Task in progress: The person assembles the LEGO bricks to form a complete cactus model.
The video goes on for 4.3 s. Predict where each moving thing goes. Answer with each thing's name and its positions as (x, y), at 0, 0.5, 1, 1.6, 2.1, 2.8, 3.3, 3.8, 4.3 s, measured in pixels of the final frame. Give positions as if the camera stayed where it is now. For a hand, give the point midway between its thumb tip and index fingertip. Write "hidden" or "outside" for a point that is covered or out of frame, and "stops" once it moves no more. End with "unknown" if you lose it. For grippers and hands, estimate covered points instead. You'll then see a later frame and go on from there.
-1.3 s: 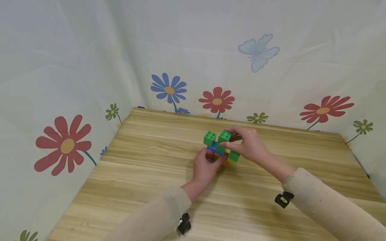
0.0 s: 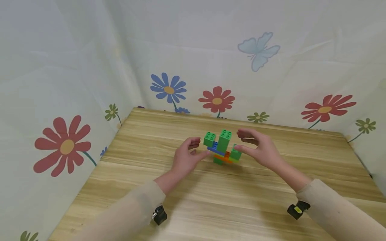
left hand: (201, 144) (204, 137) (206, 137) (205, 138) (205, 138) (205, 135) (204, 138) (204, 142) (204, 144)
right hand: (231, 139) (236, 148) (235, 152) (234, 153) (233, 153) (236, 147) (236, 148) (234, 151) (234, 153)

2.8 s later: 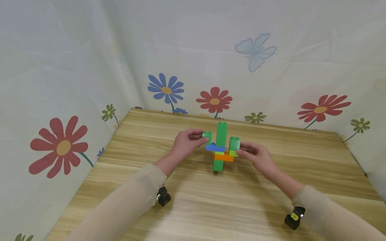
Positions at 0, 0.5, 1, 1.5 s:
left hand: (202, 136) (202, 138) (202, 143) (202, 144)

